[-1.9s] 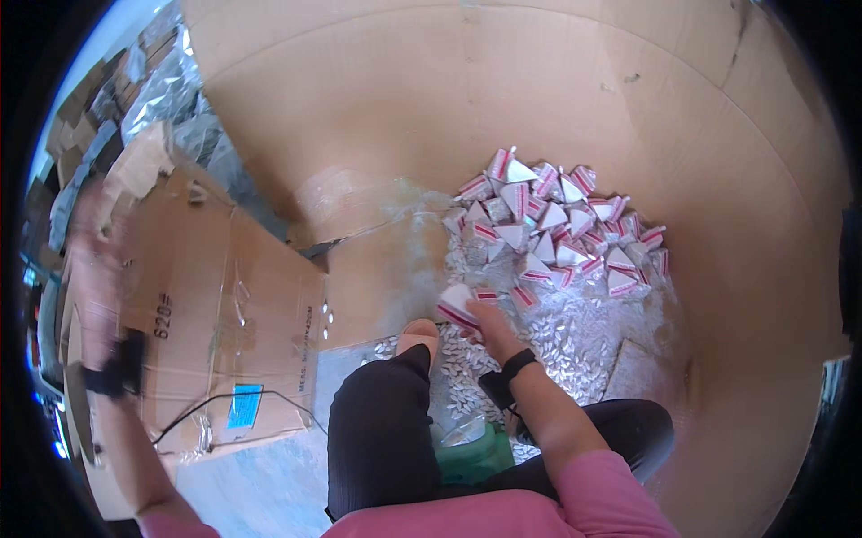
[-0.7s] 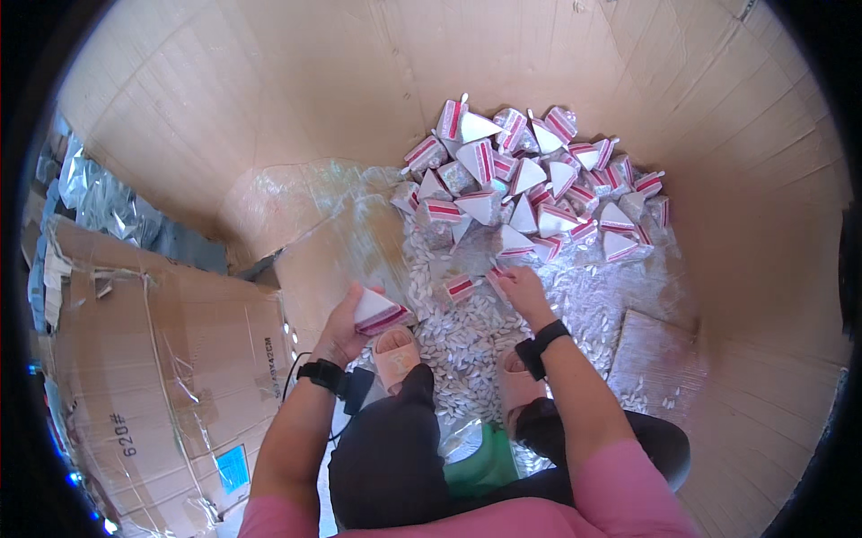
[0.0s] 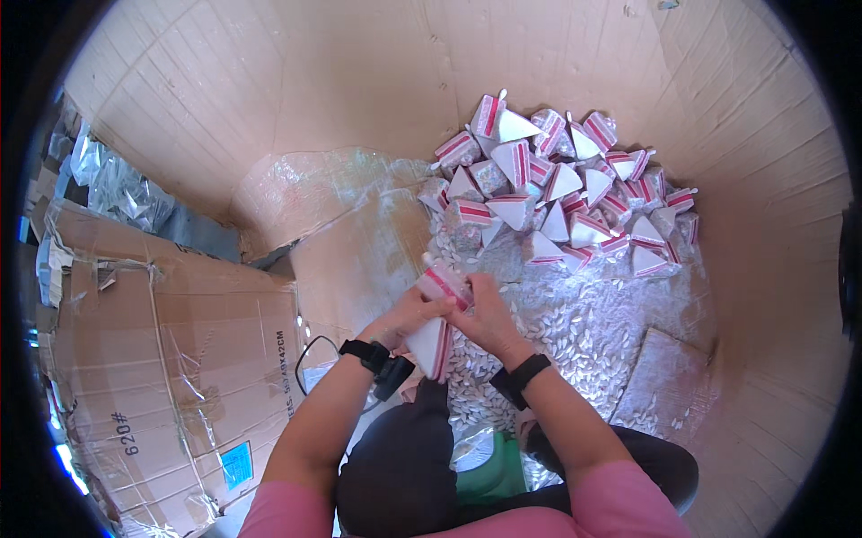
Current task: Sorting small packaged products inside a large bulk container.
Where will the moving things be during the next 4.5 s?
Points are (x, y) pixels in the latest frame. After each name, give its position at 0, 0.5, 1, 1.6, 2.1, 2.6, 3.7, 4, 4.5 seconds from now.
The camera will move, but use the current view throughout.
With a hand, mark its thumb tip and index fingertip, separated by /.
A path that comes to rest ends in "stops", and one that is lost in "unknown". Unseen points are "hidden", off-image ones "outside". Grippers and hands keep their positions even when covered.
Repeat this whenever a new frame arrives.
white cake-slice ornament with red stripes: (431, 347) hidden hidden (419, 339) (348, 321) hidden hidden hidden hidden
white cake-slice ornament with red stripes: (444, 285) (425, 312) (415, 298) (419, 283) (313, 255) hidden hidden hidden hidden
white cake-slice ornament with red stripes: (494, 294) (494, 294) (494, 294) (486, 300) (492, 302) (459, 330) (501, 273) (503, 300) (518, 284)
white cake-slice ornament with red stripes: (544, 250) (544, 250) (544, 250) (544, 250) (544, 250) (544, 250) (553, 246) (534, 257) (503, 275)
left hand: (455, 301)/(450, 288) (420, 325)/(422, 299) (409, 317)/(414, 288) (431, 294)/(425, 288) (311, 261)/(333, 264) unknown
right hand: (455, 308)/(473, 281) (447, 324)/(450, 318) (513, 325)/(511, 318) (501, 317)/(505, 308) (499, 320)/(499, 330) (486, 329)/(488, 333) (547, 279)/(548, 259) (531, 272)/(529, 249) (530, 262)/(526, 258)

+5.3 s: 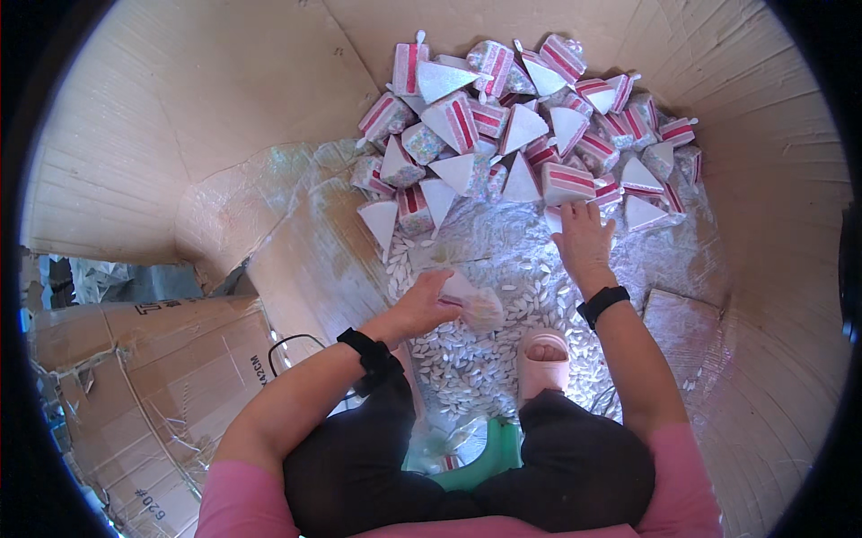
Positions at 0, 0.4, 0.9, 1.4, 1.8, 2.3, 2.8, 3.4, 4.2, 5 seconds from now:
white cake-slice ornament with red stripes: (559, 218) (486, 265) (433, 324) (441, 338) (421, 352) stops
white cake-slice ornament with red stripes: (520, 180) (520, 180) (520, 180) (520, 180) (510, 224) (438, 317) (429, 340) (455, 335) stops
white cake-slice ornament with red stripes: hidden hidden hidden hidden hidden (544, 241) (536, 255) (477, 270) (421, 295) (421, 295)
white cake-slice ornament with red stripes: (379, 222) (379, 222) (379, 222) (379, 222) (379, 222) (379, 222) (379, 222) (379, 222) (385, 215) (412, 266)
left hand: (454, 306)/(450, 270) (459, 259)/(466, 261) (434, 303)/(439, 311) (444, 317)/(428, 287) (452, 273)/(449, 266) (438, 282)/(448, 282) (441, 306)/(445, 308) (458, 282)/(451, 257) (401, 231)/(371, 199) (407, 257)/(400, 239)
right hand: (561, 236)/(569, 206) (501, 285)/(501, 248) (471, 349)/(477, 337) (565, 202)/(573, 163) (518, 268)/(525, 229) (465, 334)/(476, 333) (549, 269)/(541, 245) (505, 286)/(513, 276) (480, 274)/(484, 262) (432, 302)/(443, 303)

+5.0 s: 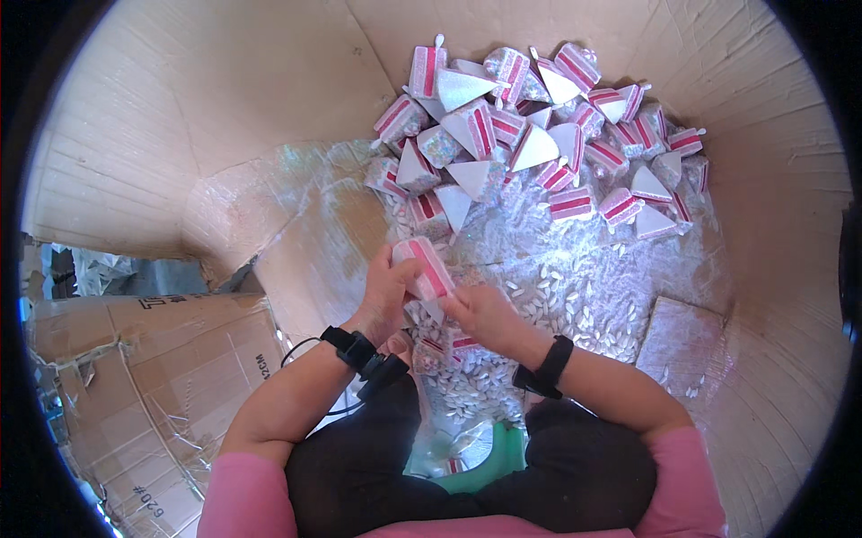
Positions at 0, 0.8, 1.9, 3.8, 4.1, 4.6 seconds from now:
white cake-slice ornament with red stripes: (424, 269) (417, 340) stops
white cake-slice ornament with red stripes: (454, 206) (453, 205) (448, 292) (439, 335) stops
white cake-slice ornament with red stripes: (427, 213) (427, 213) (427, 213) (468, 239) (446, 269) (387, 257)
left hand: (418, 260)/(410, 242) (443, 247)/(446, 204) (430, 275)/(440, 271) (467, 210)/(465, 202) (453, 226)/(454, 237) (434, 341)/(414, 279)
right hand: (442, 305)/(452, 307) (519, 305)/(525, 293) (468, 298)/(473, 293) (502, 245)/(515, 238) (489, 287)/(503, 279) (528, 306)/(508, 252)

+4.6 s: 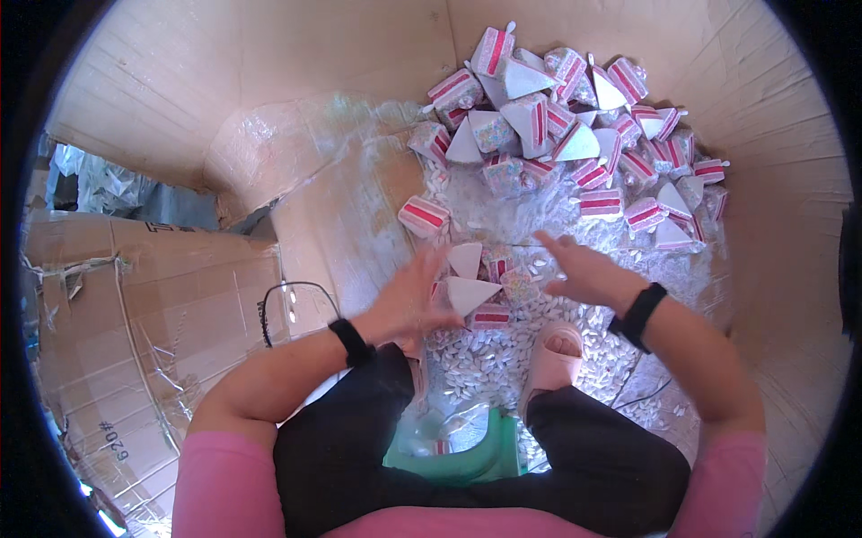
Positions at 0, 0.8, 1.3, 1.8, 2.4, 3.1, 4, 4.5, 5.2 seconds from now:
white cake-slice ornament with red stripes: (497, 265) (498, 266) (490, 319) (493, 301) (471, 271) hidden hidden hidden hidden
white cake-slice ornament with red stripes: (519, 284) (512, 281) (518, 313) (511, 297) (487, 295) outside hidden hidden hidden
white cake-slice ornament with red stripes: (489, 316) (489, 316) (521, 349) (505, 342) (527, 334) (776, 386) hidden hidden hidden
white cake-slice ornament with red stripes: (470, 293) (470, 293) (447, 316) (438, 316) (423, 309) hidden hidden hidden hidden
white cake-slice ornament with red stripes: (423, 215) (437, 274) (446, 286) (445, 275) (411, 246) hidden hidden hidden hidden
left hand: (454, 308)/(446, 241) (441, 300)/(432, 257) (444, 312)/(449, 293) (449, 301)/(453, 284) (405, 286)/(427, 273) unknown
right hand: (552, 288)/(539, 233) (516, 282)/(515, 244) (534, 316)/(529, 316) (516, 308)/(500, 308) (534, 289)/(515, 279) (832, 173)/(754, 37) unknown

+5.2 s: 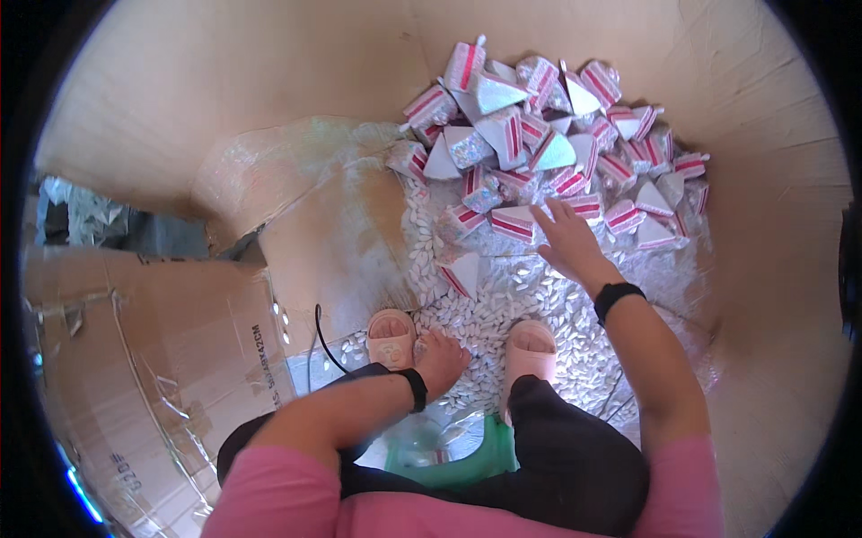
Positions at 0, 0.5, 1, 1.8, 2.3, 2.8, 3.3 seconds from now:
white cake-slice ornament with red stripes: (513, 223) (530, 242) (541, 271) (539, 296) (547, 300) (550, 304) (555, 303)
white cake-slice ornament with red stripes: (465, 219) (465, 219) (465, 219) (465, 219) (465, 219) (465, 219) (465, 248)
white cake-slice ornament with red stripes: hidden hidden hidden (451, 353) (452, 348) (450, 253) (445, 285)
left hand: (450, 361)/(457, 348) (456, 307)/(470, 297) (447, 277)/(467, 268) unknown
right hand: (543, 247)/(538, 207) (532, 257)/(541, 236) (547, 263)/(546, 259) (543, 289)/(543, 286) (554, 295)/(553, 294) (558, 303)/(557, 300) (562, 300)/(557, 295)

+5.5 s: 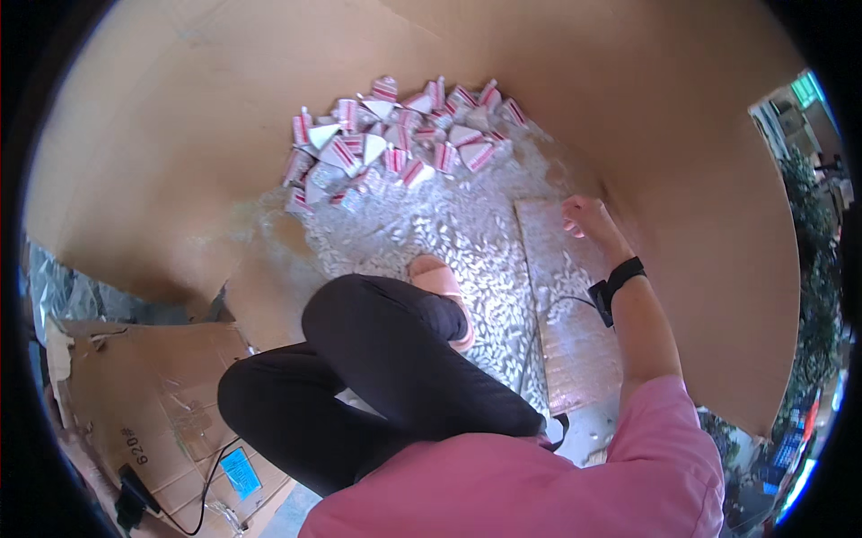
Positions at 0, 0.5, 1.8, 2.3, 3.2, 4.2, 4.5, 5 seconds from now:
heap of cake-slice ornaments: (393, 139) (393, 139) (389, 149) (395, 145) (394, 159) (355, 204) (358, 216) (351, 245)
right hand: (564, 207)/(560, 211) (653, 280)/(654, 279) (473, 145)/(473, 142) (489, 92)/(481, 105) (418, 113)/(410, 126) (366, 142)/(369, 142) (353, 162)/(355, 164) (361, 203)/(353, 188)

